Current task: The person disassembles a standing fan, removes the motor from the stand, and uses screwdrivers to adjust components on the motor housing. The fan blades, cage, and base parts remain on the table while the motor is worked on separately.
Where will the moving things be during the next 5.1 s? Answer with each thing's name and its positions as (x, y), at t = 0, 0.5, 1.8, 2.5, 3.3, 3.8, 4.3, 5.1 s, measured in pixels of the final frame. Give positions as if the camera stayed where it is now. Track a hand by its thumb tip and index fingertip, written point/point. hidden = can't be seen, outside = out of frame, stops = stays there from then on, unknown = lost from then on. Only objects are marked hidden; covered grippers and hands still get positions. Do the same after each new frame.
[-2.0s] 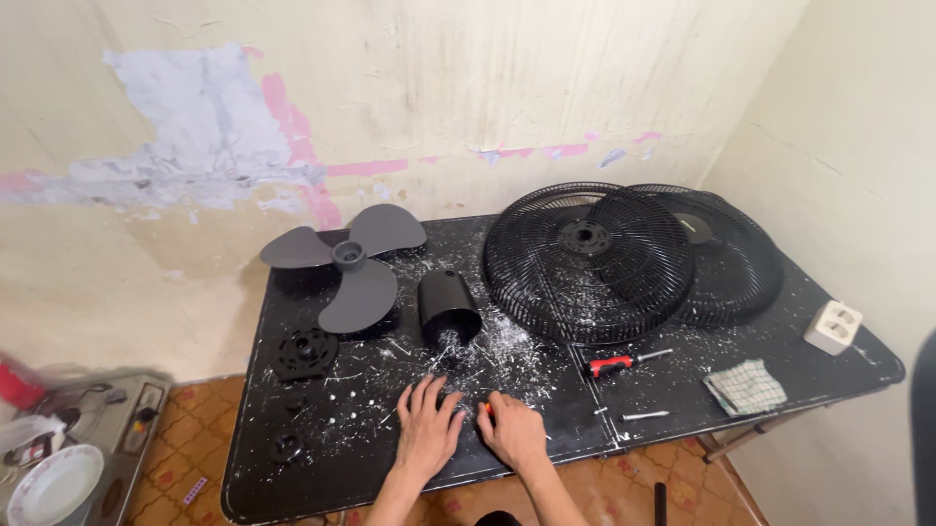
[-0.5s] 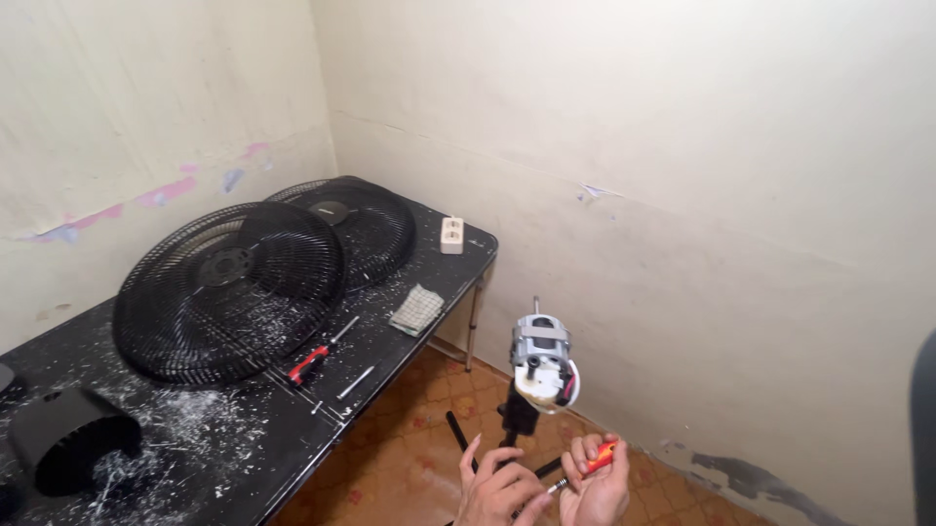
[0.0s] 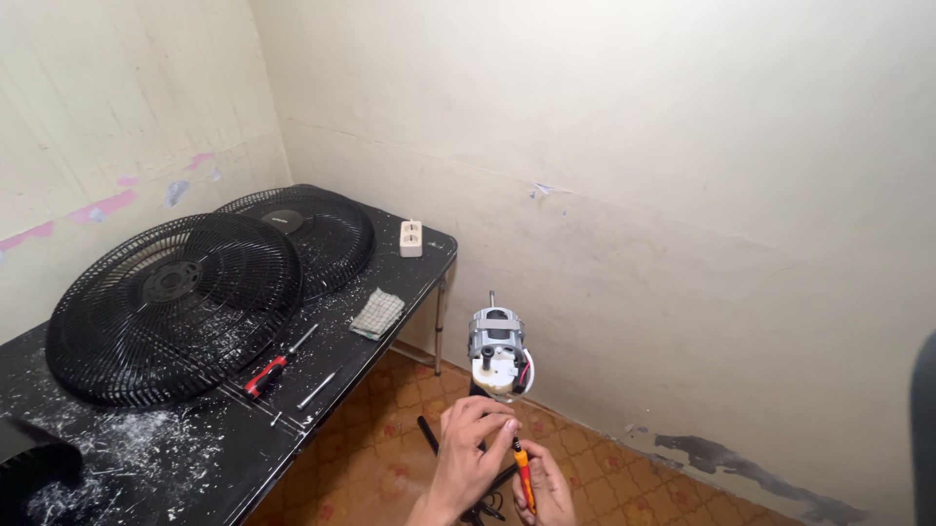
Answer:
orange and red screwdriver: (522, 468) (561, 409) (542, 402) (533, 408) (530, 397) (543, 395) (537, 408) (575, 341)
left hand: (514, 426)/(514, 424) (519, 404)/(473, 349) (516, 398)/(520, 367) (519, 383)/(530, 363) (511, 384)/(529, 354) (516, 389)/(532, 361) (517, 383)/(544, 337) (516, 381)/(496, 325)
right hand: (537, 465)/(519, 449) (537, 409)/(545, 381) (521, 401)/(522, 391) (526, 400)/(523, 383) (513, 397)/(522, 378) (523, 387)/(530, 381) (537, 386)/(531, 375) (556, 346)/(562, 339)

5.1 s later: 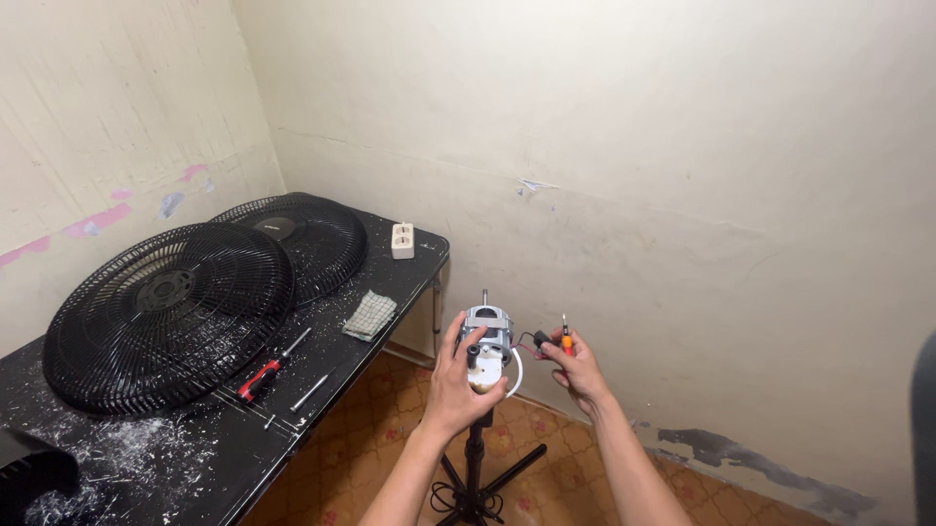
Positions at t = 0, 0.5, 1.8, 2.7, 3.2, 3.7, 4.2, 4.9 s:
orange and red screwdriver: (566, 340) (562, 381) (522, 410) (536, 404) (532, 402) (547, 390) (535, 390) (531, 393)
fan motor on black stand: (487, 349) (488, 348) (486, 342) (471, 324) (464, 337) (470, 349) (479, 357) (476, 355)
left hand: (505, 381)/(483, 326) (504, 389)/(481, 325) (492, 395)/(450, 302) (497, 362)/(461, 345) (493, 371)/(435, 362) (495, 380)/(428, 330) (501, 385)/(447, 333) (498, 387)/(444, 334)
right hand: (546, 346)/(553, 339) (562, 367)/(550, 352) (528, 404)/(517, 384) (540, 416)/(537, 396) (529, 408)/(523, 393) (558, 393)/(552, 385) (549, 380)/(539, 387) (541, 391)/(529, 403)

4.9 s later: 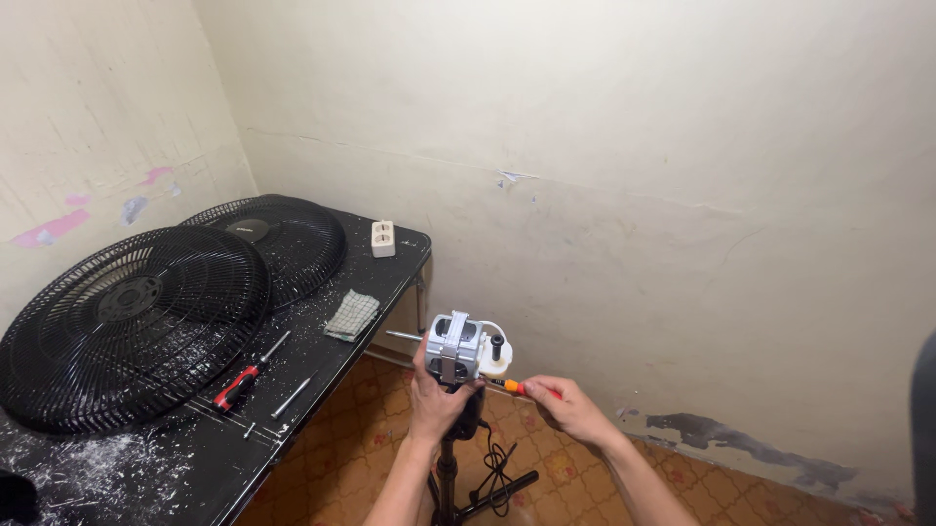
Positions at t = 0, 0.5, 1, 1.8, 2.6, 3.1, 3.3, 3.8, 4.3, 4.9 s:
left hand: (486, 383)/(428, 332) (489, 396)/(425, 344) (479, 392)/(415, 343) (502, 387)/(504, 395) (501, 386)/(503, 383) (496, 389)/(496, 371) (503, 390)/(504, 382) (506, 395)/(507, 378) (512, 399)/(512, 392) (505, 399)/(510, 386)
right hand: (529, 385)/(517, 397) (522, 403)/(519, 397) (530, 402)/(531, 383) (524, 404)/(523, 383) (533, 407)/(535, 393) (540, 399)/(534, 389) (535, 410)/(534, 394) (548, 404)/(539, 399) (540, 427)/(541, 407) (542, 417)/(540, 401)

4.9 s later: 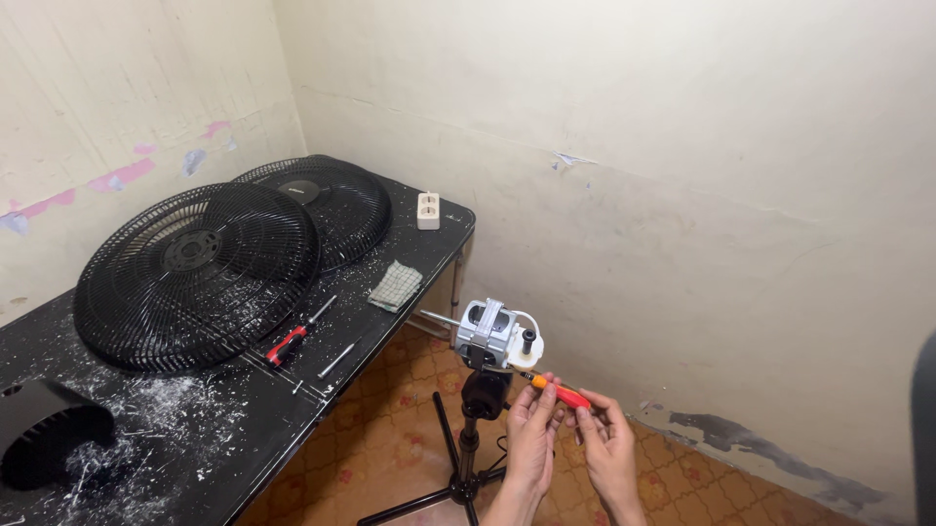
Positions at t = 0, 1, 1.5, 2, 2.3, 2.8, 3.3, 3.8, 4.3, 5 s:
orange and red screwdriver: (557, 390) (554, 391) (556, 394) (557, 388) (552, 387) (544, 384) (538, 376) (538, 375) (535, 377) (547, 389)
left hand: (546, 391)/(550, 378) (549, 388)/(545, 376) (553, 385)/(550, 376) (498, 387)/(511, 377) (478, 386)/(513, 371) (469, 380)/(510, 366) (470, 377)/(504, 362) (471, 375)/(509, 362) (503, 375)/(506, 363) (512, 377)/(518, 374)
right hand: (580, 412)/(579, 396) (587, 402)/(580, 387) (577, 411)/(582, 394) (580, 395)/(568, 391) (564, 400)/(562, 383) (548, 397)/(553, 379) (545, 389)/(544, 371) (539, 384)/(545, 371) (540, 388)/(543, 371) (535, 400)/(540, 380)

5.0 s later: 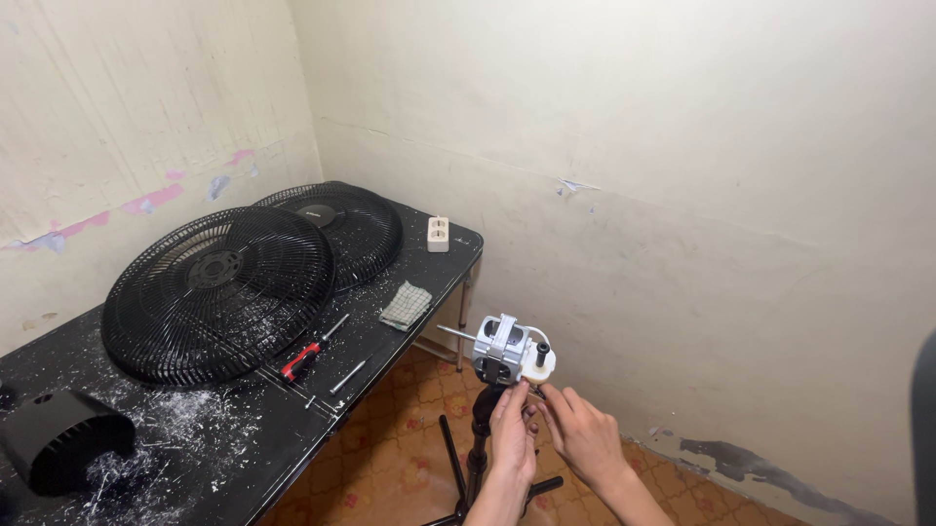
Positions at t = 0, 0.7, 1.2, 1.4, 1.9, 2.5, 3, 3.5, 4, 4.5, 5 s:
orange and red screwdriver: (554, 397) (566, 410) (576, 422) (578, 426) (564, 420) (549, 429) (454, 401) (358, 404) (252, 467) (199, 502) (206, 493)
small silver screw: hidden hidden hidden hidden (527, 421) (486, 395) (421, 401) hidden hidden hidden hidden
left hand: (520, 387)/(526, 384) (533, 398)/(538, 395) (545, 412)/(551, 416) (524, 397)/(549, 399) (484, 368)/(536, 350) (427, 355)/(489, 322) (368, 359)/(428, 328) (304, 381)/(329, 362) (222, 479)/(232, 465) outside outside
right hand: (542, 408)/(548, 389) (548, 410)/(553, 388) (558, 424)/(560, 405) (556, 429)/(561, 413) (545, 424)/(544, 403) (529, 421)/(524, 402) (429, 409)/(432, 382) (337, 409)/(336, 392) (230, 483)/(220, 469) (184, 513)/(188, 494) (194, 500)/(203, 485)

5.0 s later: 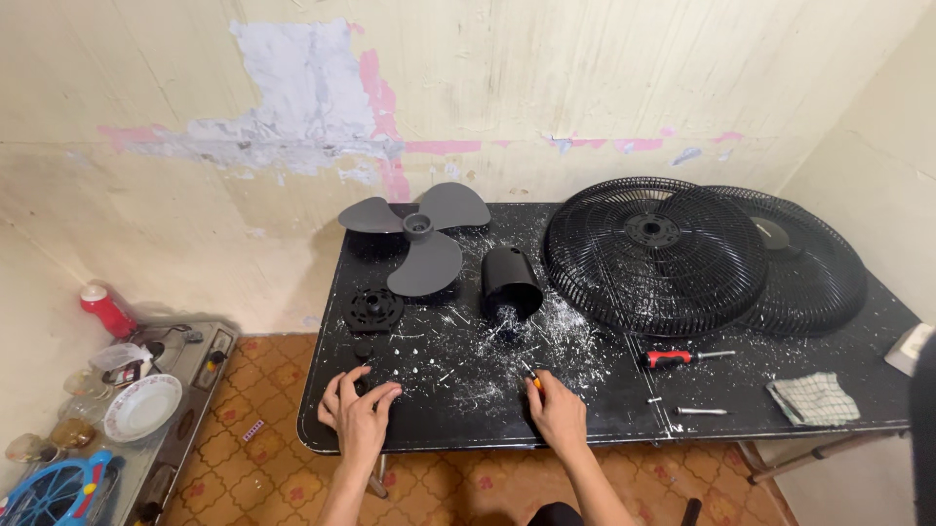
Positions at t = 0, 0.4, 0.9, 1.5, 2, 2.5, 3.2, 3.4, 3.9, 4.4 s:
orange and red screwdriver: (537, 383) (539, 383) (539, 384) (542, 387) (620, 442) outside outside outside outside outside
left hand: (396, 394)/(394, 393) (398, 395)/(392, 394) (393, 396)/(387, 395) (398, 397)/(387, 394) (389, 385)/(379, 380) (494, 383)/(487, 386) (682, 506)/(684, 494) outside/(780, 525) outside outside
right hand: (529, 381)/(537, 375) (533, 382)/(539, 379) (536, 385)/(541, 380) (535, 386)/(539, 380) (607, 433)/(605, 426) outside outside outside outside outside

